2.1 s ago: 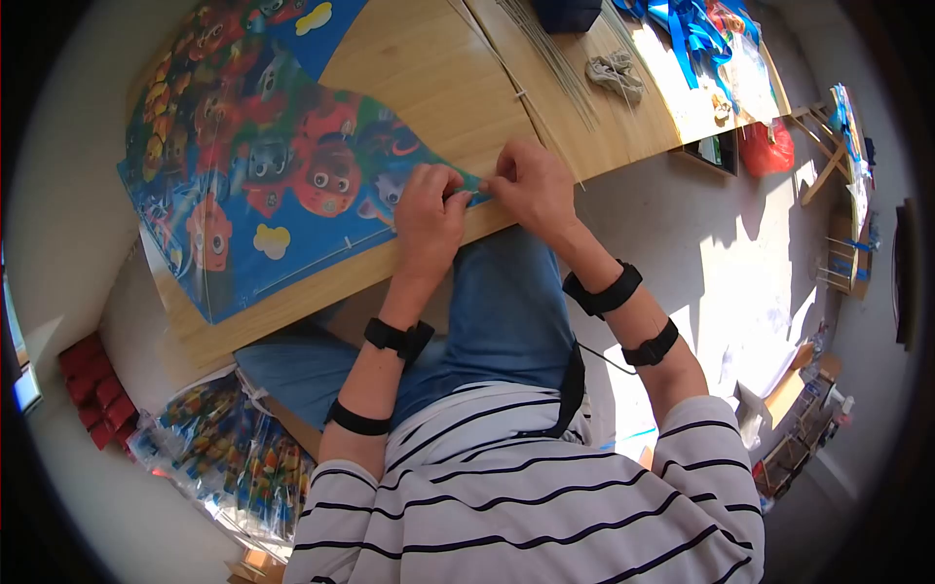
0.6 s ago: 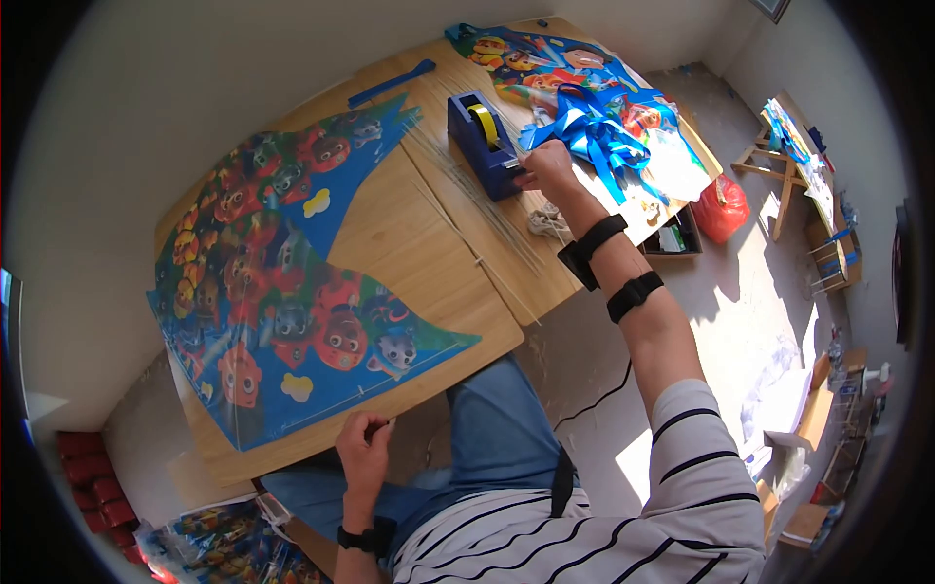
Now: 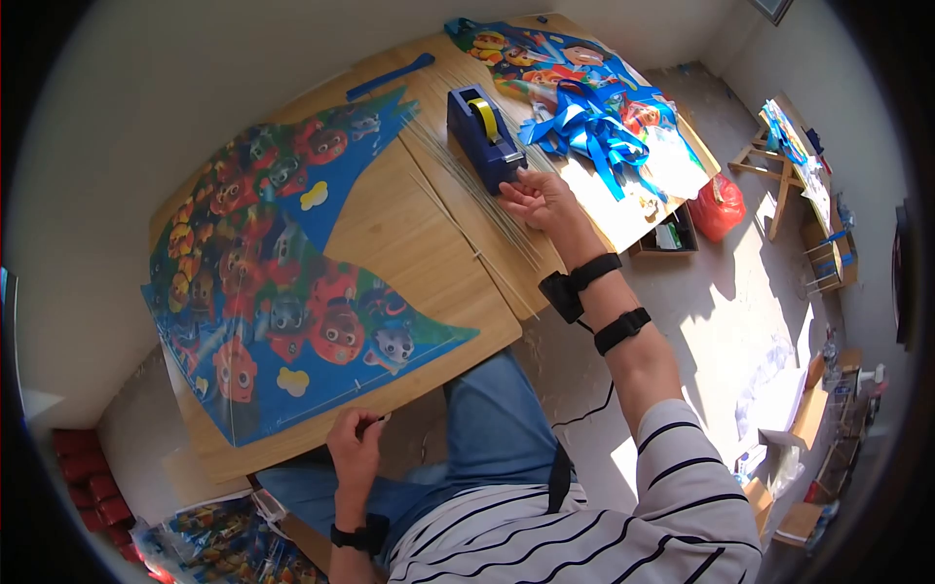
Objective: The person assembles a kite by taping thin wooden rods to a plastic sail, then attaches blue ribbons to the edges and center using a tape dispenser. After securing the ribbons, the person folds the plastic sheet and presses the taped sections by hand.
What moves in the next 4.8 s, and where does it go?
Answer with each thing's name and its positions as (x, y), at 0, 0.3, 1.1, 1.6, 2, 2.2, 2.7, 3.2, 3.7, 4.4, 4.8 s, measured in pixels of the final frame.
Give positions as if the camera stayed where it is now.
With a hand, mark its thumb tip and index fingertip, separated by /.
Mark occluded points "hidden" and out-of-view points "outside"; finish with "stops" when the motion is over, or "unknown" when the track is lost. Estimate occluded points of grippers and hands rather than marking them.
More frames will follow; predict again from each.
left hand: (377, 426)/(372, 421) (374, 429)/(368, 424) (362, 442)/(353, 434) (393, 442)/(383, 425) (391, 434)/(379, 417) (391, 433)/(378, 416) (391, 428)/(379, 414) (391, 429)/(377, 412) (391, 427)/(377, 409) (399, 431)/(384, 412) (400, 433)/(386, 413)
right hand: (522, 172)/(521, 174) (519, 169)/(516, 167) (477, 194)/(479, 196) (355, 367)/(356, 368) (353, 369)/(353, 368) (352, 369)/(352, 367) (355, 368)/(353, 366) (366, 375)/(367, 364) (357, 361)/(358, 356) (510, 144)/(517, 145) (509, 146)/(515, 149)

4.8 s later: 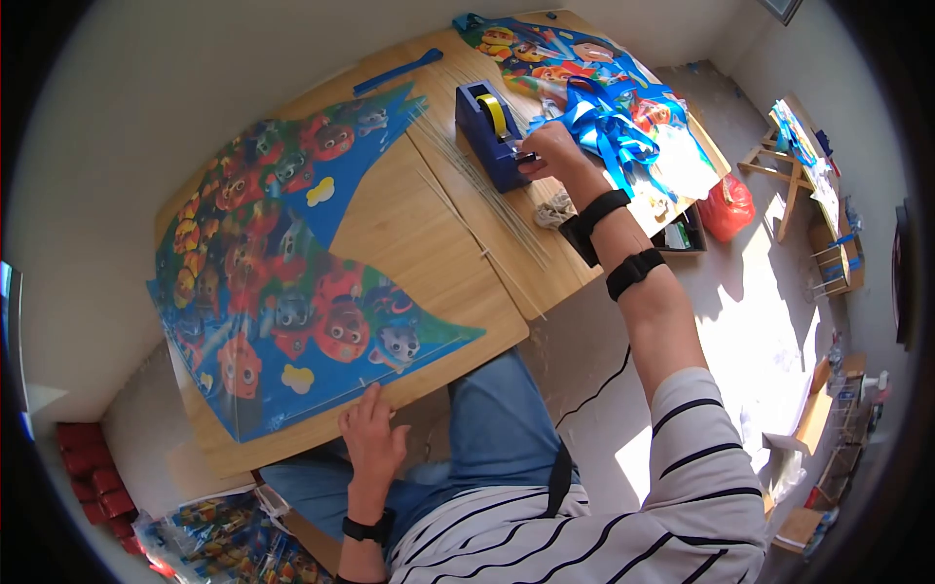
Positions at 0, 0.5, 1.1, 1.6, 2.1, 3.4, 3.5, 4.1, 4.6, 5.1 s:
right hand: (518, 144)/(524, 147) (528, 151)/(527, 154) (525, 172)/(527, 172) (502, 191)/(500, 192) (350, 366)/(350, 365) (351, 372)/(348, 368) (349, 372)/(350, 369) (347, 368)/(348, 365) (356, 375)/(360, 364) (353, 372)/(358, 362)

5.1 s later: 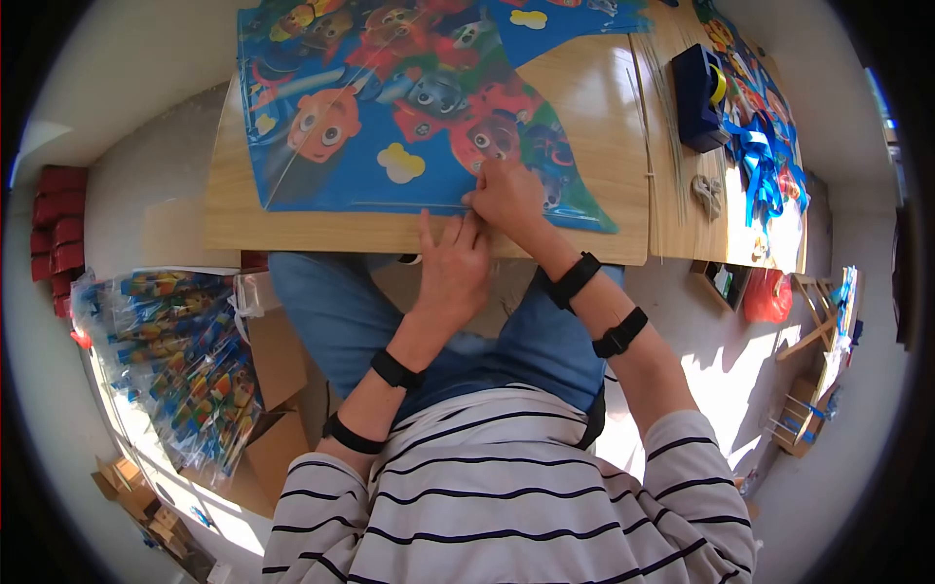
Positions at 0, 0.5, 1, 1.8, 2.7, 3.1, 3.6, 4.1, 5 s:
cartoon-printed plastic kite sail: (419, 99) (408, 98) (421, 124) (509, 124) (417, 112) (429, 102) (450, 97) stops
left hand: (485, 272)/(486, 229) (477, 279)/(486, 259) (277, 307)/(241, 274) (150, 202)/(146, 206) (224, 60)/(223, 53) (236, 57)/(236, 39) (522, 97)/(532, 73) (721, 211)/(737, 204) (721, 197)/(730, 191)
right hand: (473, 195)/(485, 188) (515, 258)/(511, 227) (583, 287)/(583, 287) (800, 184)/(802, 183) (613, 96)/(614, 92) (627, 92)/(630, 81) (717, 217)/(718, 214) (741, 226)/(736, 221) (740, 157)/(738, 157)

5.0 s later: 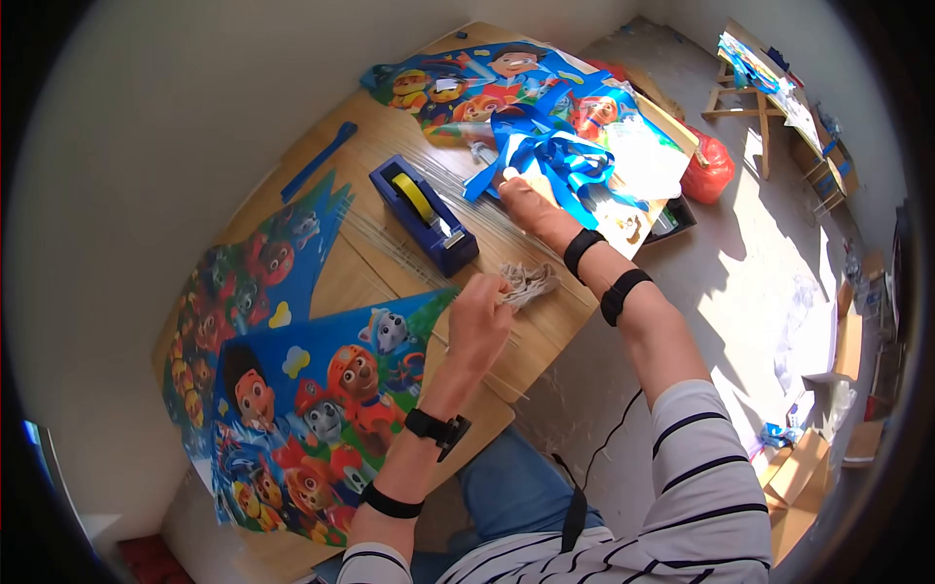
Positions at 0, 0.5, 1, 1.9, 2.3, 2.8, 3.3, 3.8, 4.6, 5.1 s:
blue ribbon strip: (489, 178) (343, 63) outside (333, 565) (329, 552) (320, 575) outside (350, 580) (363, 504) (338, 529)
blue ribbon strip: hidden hidden hidden hidden (472, 157) hidden (487, 506) (419, 555) (429, 457) (417, 478)
blue ribbon strip: hidden hidden hidden hidden hidden hidden hidden hidden (550, 111) outside
left hand: (502, 303)/(503, 288) (402, 390)/(383, 365) outside (319, 553)/(312, 556) (320, 545)/(304, 543) (306, 573)/(292, 569) outside/(328, 562) outside/(357, 567) (382, 514)/(365, 494) (359, 538)/(331, 513)
right hand: (511, 196)/(510, 199) (372, 93)/(361, 93) outside (487, 191)/(499, 168) (490, 130)/(496, 129) unknown

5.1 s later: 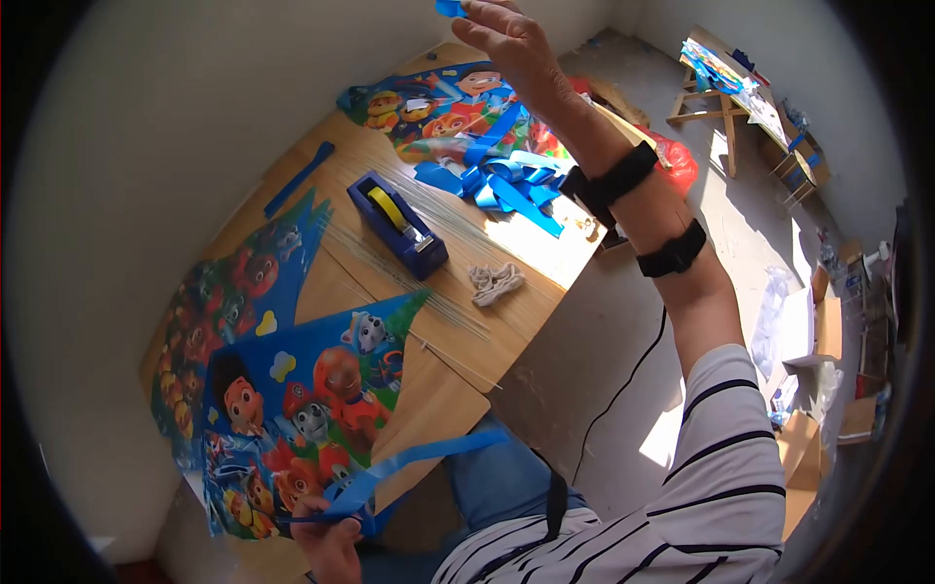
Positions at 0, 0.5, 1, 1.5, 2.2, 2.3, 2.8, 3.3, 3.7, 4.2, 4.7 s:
cartoon-printed plastic kite sail: (289, 423) (289, 423) (289, 423) (289, 423) (289, 423) (289, 423) (289, 423) (289, 423) (289, 423) (289, 444) (259, 427)
blue ribbon strip: (329, 517) outside outside (255, 579) (259, 521) (256, 511) (233, 474) (245, 494) (197, 467) (225, 463) (225, 463)
blue ribbon strip: (402, 463) (343, 570) (327, 580) (281, 561) (290, 519) (287, 510) (261, 482) (277, 500) (361, 404) (321, 415) (290, 413)
blue ribbon strip: (450, 9) (300, 560) (311, 578) (280, 546) (286, 362) (261, 256) (308, 187) (319, 185) stops
left hand: (350, 524)/(322, 501) outside outside (279, 566)/(254, 559) (251, 518)/(234, 517) (252, 514)/(239, 514) (220, 484)/(224, 483) (232, 489)/(224, 478) (145, 422)/(135, 408) (280, 476)/(253, 449) (285, 467)/(254, 449)
right hand: (445, 37)/(442, 24) (269, 571)/(291, 555) outside/(280, 559) outside/(265, 536) (262, 381)/(262, 377) (226, 266)/(220, 264) (320, 199)/(308, 186) (255, 479)/(249, 472) (368, 402)/(374, 410) (333, 433)/(313, 416) (302, 429)/(308, 422)

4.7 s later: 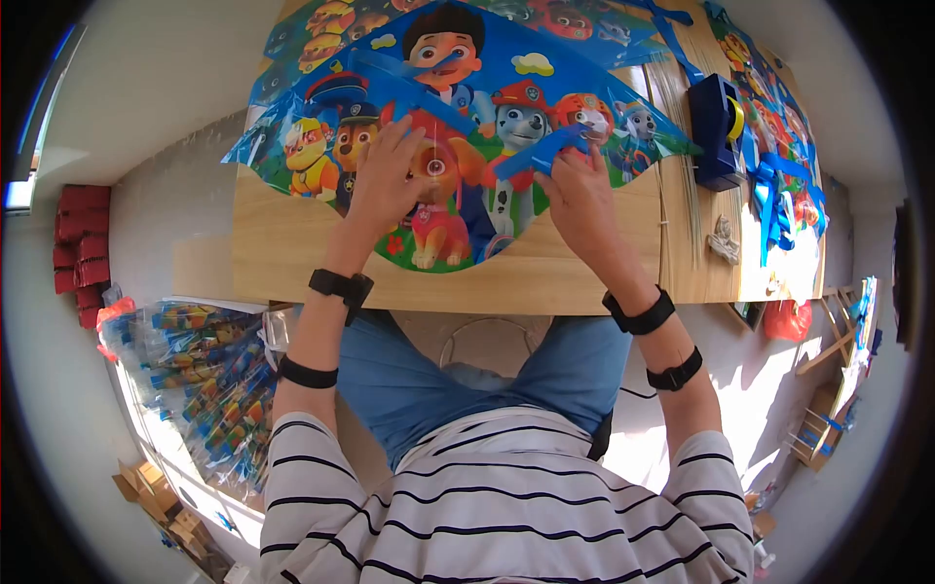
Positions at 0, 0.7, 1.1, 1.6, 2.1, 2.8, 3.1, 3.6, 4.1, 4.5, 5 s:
cartoon-printed plastic kite sail: (441, 124) (433, 154) (433, 154) (433, 154) (433, 154) (409, 134) (392, 142) (398, 138) stops
blue ribbon strip: (544, 150) (447, 345) (396, 338) (404, 326) (424, 317) (584, 291) (586, 300) (593, 305) (594, 308) (594, 307) (605, 267)
left hand: (434, 185)/(420, 138) (432, 335)/(445, 315) (395, 333)/(397, 329) (409, 314)/(408, 315) (428, 321)/(426, 324) (373, 264)/(372, 219) (461, 267)/(471, 230) (575, 307)/(603, 289) (582, 307)/(613, 284) stops
right hand: (541, 176)/(549, 175) (452, 372)/(455, 382) (444, 362)/(442, 344) (423, 329)/(429, 336) (430, 305)/(433, 316) (595, 294)/(591, 299) (597, 296)/(591, 301) (600, 294)/(592, 304) (603, 295)/(593, 299) (610, 299)/(607, 303) (616, 256)/(622, 257)

